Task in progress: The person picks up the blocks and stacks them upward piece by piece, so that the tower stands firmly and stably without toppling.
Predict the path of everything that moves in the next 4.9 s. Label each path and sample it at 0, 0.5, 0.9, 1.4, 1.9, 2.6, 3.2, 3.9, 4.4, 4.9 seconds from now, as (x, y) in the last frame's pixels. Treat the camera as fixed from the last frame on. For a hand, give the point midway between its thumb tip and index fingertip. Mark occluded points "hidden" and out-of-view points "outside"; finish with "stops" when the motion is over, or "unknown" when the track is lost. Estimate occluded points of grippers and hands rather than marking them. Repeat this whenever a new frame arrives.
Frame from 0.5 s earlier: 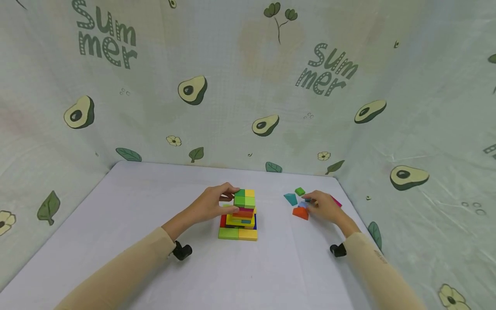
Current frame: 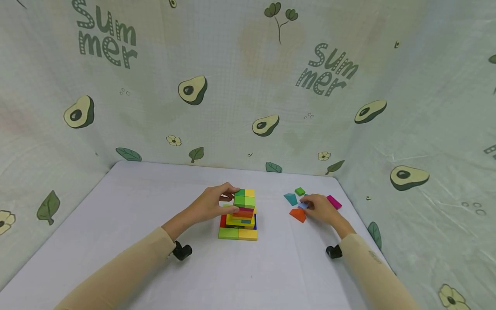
light blue square block: (303, 206) (285, 191) (257, 190) (250, 191) (245, 191) (241, 191) stops
teal square block: (309, 198) (309, 198) (309, 198) (309, 198) (309, 198) (309, 198) (309, 198) (309, 197) (308, 201) (296, 189)
right hand: (305, 207) (286, 194) (256, 193) (250, 194) (249, 194) (244, 194) (262, 190) (310, 199) (309, 203) (298, 192)

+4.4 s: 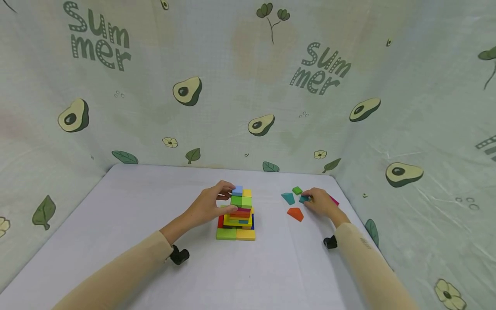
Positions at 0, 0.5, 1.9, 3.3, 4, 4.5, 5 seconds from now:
teal square block: (305, 199) (292, 187) (246, 191) stops
green square block: (298, 190) (298, 190) (298, 190) (298, 190) (297, 192) (292, 187) (259, 191)
right hand: (306, 201) (295, 190) (247, 195) (297, 191) (298, 195) (294, 189) (262, 195)

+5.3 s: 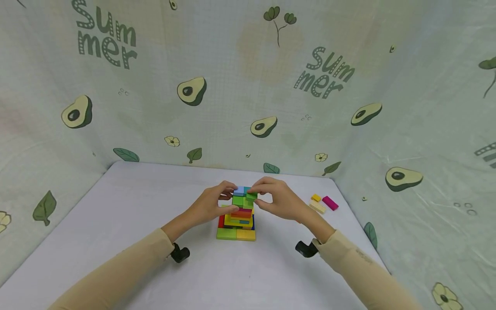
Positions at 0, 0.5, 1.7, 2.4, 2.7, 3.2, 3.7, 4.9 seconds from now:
green square block: (251, 196) (246, 199) (240, 198) stops
yellow square block: (316, 198) (316, 198) (316, 198) (316, 198) (316, 198) (316, 198) (316, 198) (302, 192)
right hand: (252, 200) (246, 205) (243, 205) (242, 205) (242, 206) (251, 201) (308, 194) (304, 194)

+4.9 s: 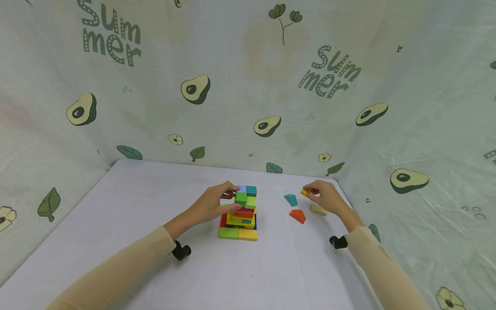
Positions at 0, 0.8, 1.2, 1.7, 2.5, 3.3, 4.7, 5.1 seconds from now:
yellow square block: (305, 192) (256, 199) (252, 199) stops
cream rectangular block: (319, 209) (319, 209) (319, 209) (319, 209) (319, 209) (319, 209) (265, 188) (250, 188)
right hand: (308, 195) (257, 203) (253, 205) (252, 205) (260, 201) (321, 209) (267, 192) (252, 192)

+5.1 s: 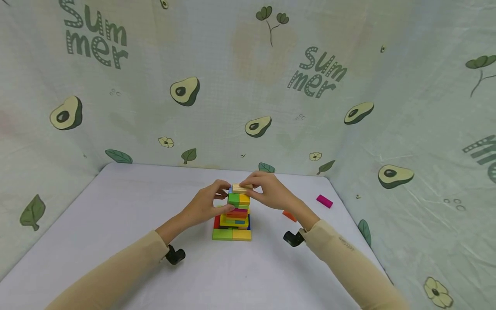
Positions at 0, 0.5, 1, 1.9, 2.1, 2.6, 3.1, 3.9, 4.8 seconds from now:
magenta rectangular block: (325, 201) (325, 201) (325, 201) (325, 201) (324, 201) (303, 190) (262, 189) (241, 196) (239, 195)
right hand: (244, 192) (241, 192) (270, 188) (331, 204) (330, 204) (308, 193) (267, 194) (246, 201) (277, 192)

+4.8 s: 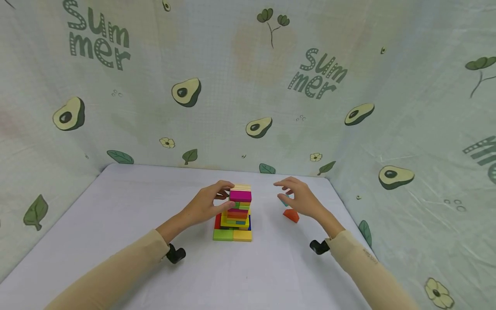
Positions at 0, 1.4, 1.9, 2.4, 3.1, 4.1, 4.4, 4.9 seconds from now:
teal triangular block: (285, 201) (261, 179) (244, 184) stops
orange triangular block: (291, 215) (291, 215) (291, 215) (291, 215) (291, 215) (277, 192) (259, 189) (241, 191)
right hand: (277, 193) (265, 182) (247, 185) (243, 185) (287, 205) (281, 196) (263, 192) (244, 193)

